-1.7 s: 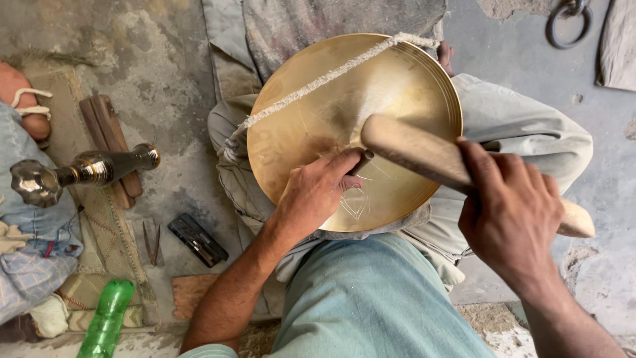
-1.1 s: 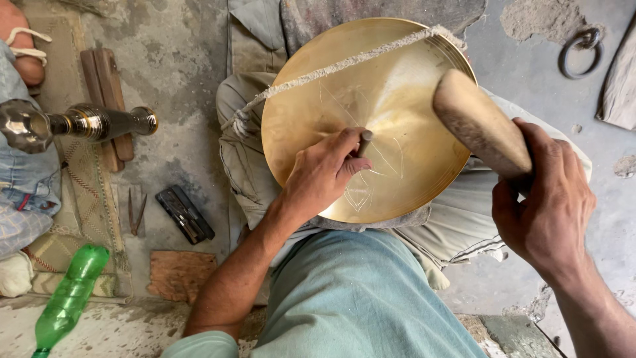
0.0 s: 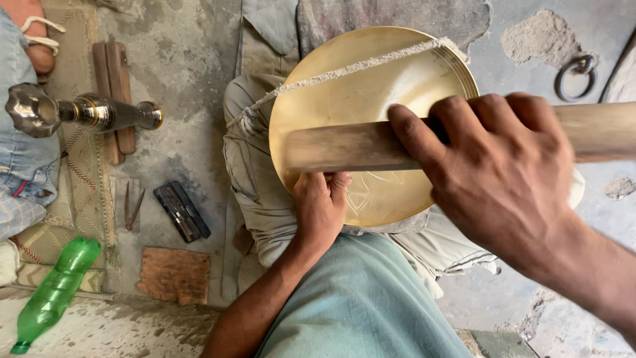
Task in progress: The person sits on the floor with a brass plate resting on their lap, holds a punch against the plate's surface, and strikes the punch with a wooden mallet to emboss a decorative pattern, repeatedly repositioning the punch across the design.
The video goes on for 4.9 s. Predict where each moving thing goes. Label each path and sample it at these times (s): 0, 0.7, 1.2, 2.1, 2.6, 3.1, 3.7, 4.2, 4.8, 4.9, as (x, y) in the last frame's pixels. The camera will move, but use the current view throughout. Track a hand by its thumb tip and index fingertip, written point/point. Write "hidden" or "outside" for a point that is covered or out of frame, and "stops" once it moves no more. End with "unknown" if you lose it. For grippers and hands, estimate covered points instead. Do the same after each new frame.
wooden mallet stick: (477, 139) (422, 134) (474, 127) (487, 197) (524, 166) (509, 167) (496, 153) (478, 131) (496, 164) (501, 151)
metal punch: hidden (326, 171) (354, 149) (397, 172) (392, 151) (393, 154) (326, 169) (332, 170) (374, 159) (377, 157)
left hand: (349, 166)/(339, 169) (345, 167)/(330, 164) (370, 163)/(351, 154) (380, 172)/(393, 170) (381, 163)/(403, 141) (381, 163)/(400, 146) (348, 168)/(330, 167) (354, 167)/(334, 163) (377, 172)/(379, 150) (377, 172)/(377, 152)
right hand: (428, 134)/(401, 108) (440, 131)/(393, 87) (486, 152)/(473, 79) (492, 216)/(497, 173) (487, 191)/(522, 157) (487, 190)/(515, 156) (502, 168)/(498, 118) (436, 131)/(402, 102) (503, 173)/(486, 131) (489, 176)/(511, 124)

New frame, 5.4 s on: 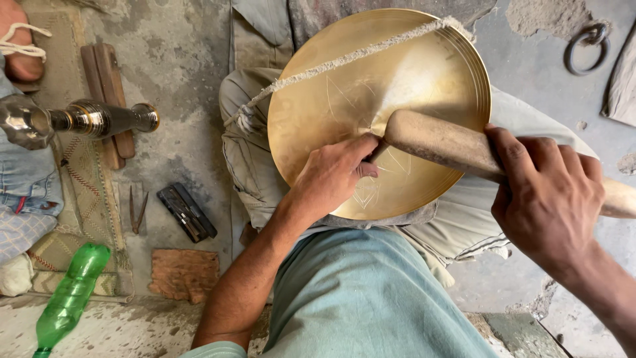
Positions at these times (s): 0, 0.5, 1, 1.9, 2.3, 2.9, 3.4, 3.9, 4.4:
wooden mallet stick: (507, 161) (514, 151) (502, 146) (485, 125) (428, 117) (425, 114) (471, 136) (494, 212) (475, 237)
metal punch: (376, 153) (375, 146) (381, 147) (339, 157) (330, 160) (332, 160) (356, 154) (394, 173) (394, 172)
left hand: (378, 166)/(375, 147) (377, 162)/(378, 132) (378, 160)/(384, 137) (357, 161)/(341, 159) (353, 165)/(336, 164) (353, 166)/(340, 165) (368, 165)/(353, 154) (381, 176)/(402, 167) (378, 177)/(407, 164)
right hand: (514, 175)/(500, 126) (523, 175)/(518, 119) (505, 169)/(501, 116) (465, 123)/(438, 99) (435, 109)/(406, 73) (451, 144)/(433, 80) (483, 158)/(475, 101) (478, 239)/(519, 202) (461, 253)/(494, 226)

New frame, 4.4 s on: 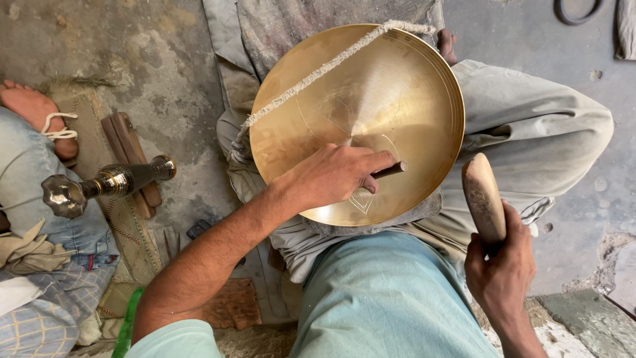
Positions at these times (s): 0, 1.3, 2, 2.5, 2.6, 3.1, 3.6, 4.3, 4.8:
round brass plate: (357, 125) (357, 125) (357, 125) (357, 125) (357, 125) (353, 130) (342, 133) stops
wooden mallet stick: (490, 219) (528, 154) (483, 160) (481, 166) (463, 151) (458, 162) (461, 103) (518, 184) (510, 141)
metal punch: (384, 172) (368, 154) (361, 155) (351, 157) (353, 159) (245, 171) (269, 213) (365, 140) (372, 141)
left hand: (370, 180)/(394, 162) (363, 169)/(368, 148) (359, 169)/(360, 149) (361, 174)/(351, 148) (360, 175)/(351, 148) (262, 174)/(251, 166) (288, 212)/(278, 210) (376, 158)/(367, 124) (380, 158)/(375, 123)
right hand: (478, 238)/(506, 204) (493, 181)/(532, 139) (483, 170)/(471, 120) (482, 181)/(460, 131) (477, 178)/(479, 118) (429, 188)/(454, 175) (437, 143)/(460, 117) (492, 201)/(526, 173) (508, 151)/(506, 117)

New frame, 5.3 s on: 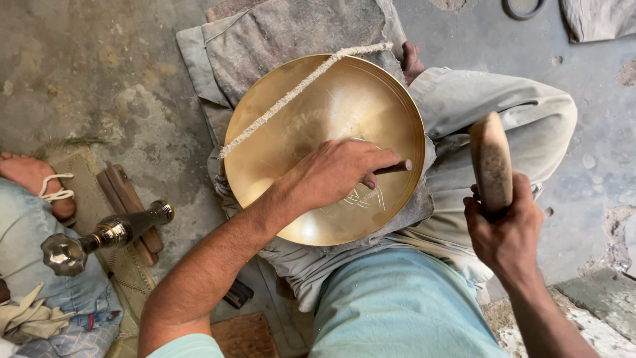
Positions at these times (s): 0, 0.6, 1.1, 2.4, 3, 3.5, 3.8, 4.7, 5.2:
wooden mallet stick: (495, 184) (478, 127) (479, 138) (483, 208) (483, 230) (480, 166) (478, 145) (469, 205) (463, 222)
metal punch: (390, 169) (352, 151) (356, 153) (391, 179) (392, 196) (355, 161) (356, 160) (379, 179) (384, 179)
left hand: (369, 170)/(398, 161) (362, 168)/(350, 144) (363, 171)/(359, 141) (372, 180)/(396, 171) (373, 191)/(395, 189) (366, 179)/(359, 147) (364, 178)/(358, 150) (369, 190)/(387, 172) (378, 190)/(395, 172)
right hand: (472, 197)/(492, 174) (480, 150)/(476, 105) (475, 155)/(479, 118) (456, 225)/(478, 206) (457, 232)/(483, 219) (477, 182)/(495, 154) (471, 162)/(485, 126) (470, 222)/(472, 189) (465, 239)/(478, 206)

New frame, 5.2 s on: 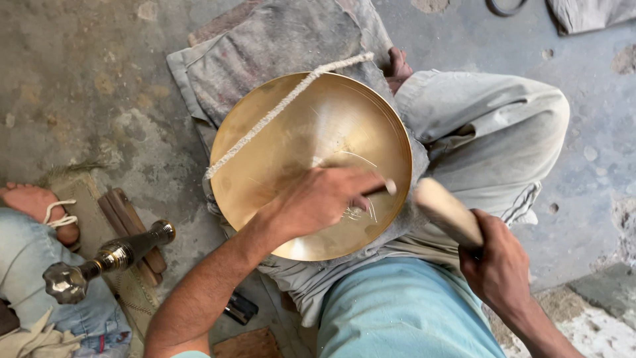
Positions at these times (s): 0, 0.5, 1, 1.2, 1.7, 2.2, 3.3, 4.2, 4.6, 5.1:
wooden mallet stick: (462, 227) (489, 205) (463, 167) (466, 142) (411, 127) (388, 146) (453, 125) (478, 145) (481, 132) (483, 129)
metal punch: (375, 190) (372, 184) (357, 176) (342, 173) (314, 186) (306, 203) (335, 172) (348, 170) (322, 175) (316, 177)
left hand: (369, 201)/(385, 183) (364, 197)/(376, 173) (349, 187)/(360, 167) (345, 186)/(341, 168) (333, 189)/(316, 188) (319, 195)/(311, 197) (348, 185)/(330, 156) (350, 183)/(346, 157) (338, 187)/(322, 167) (335, 190)/(317, 170)
right hand: (465, 244)/(475, 210) (469, 217)/(490, 187) (454, 180)/(463, 147) (473, 154)/(460, 122) (413, 139)/(387, 102) (367, 144)/(345, 125) (452, 132)/(430, 96) (480, 151)/(472, 115) (475, 151)/(479, 108) (475, 153)/(484, 110)

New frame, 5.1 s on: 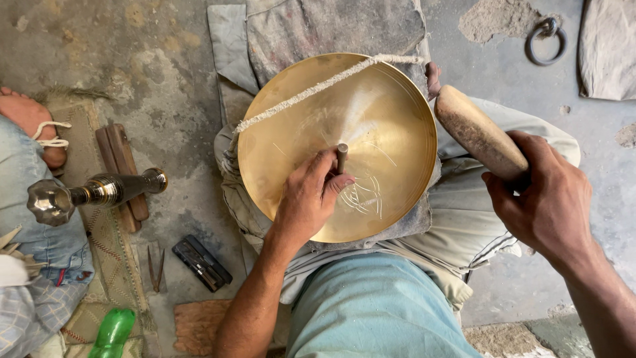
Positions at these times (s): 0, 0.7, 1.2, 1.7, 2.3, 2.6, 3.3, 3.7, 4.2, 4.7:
wooden mallet stick: (504, 157) (496, 151) (496, 169) (446, 166) (444, 199) (479, 173) (433, 98) (451, 96) (447, 91) (445, 87)
metal punch: (340, 161) (365, 167) (360, 172) (252, 217) (228, 171) (286, 178) (329, 156) (328, 160) (323, 162) (323, 165)
left hand: (355, 177)/(342, 155) (368, 183)/(365, 156) (364, 181)/(360, 161) (269, 219)/(259, 212) (243, 173)/(226, 159) (307, 182)/(290, 167) (340, 164)/(326, 143) (342, 166)/(323, 153) (340, 167)/(323, 155) (341, 169)/(324, 161)
right hand: (490, 177)/(509, 140) (484, 170)/(504, 132) (482, 170)/(471, 138) (422, 183)/(439, 157) (414, 219)/(435, 198) (446, 200)/(466, 174) (436, 133)/(442, 73) (427, 101)/(406, 74) (429, 95)/(397, 74) (411, 84)/(384, 71)

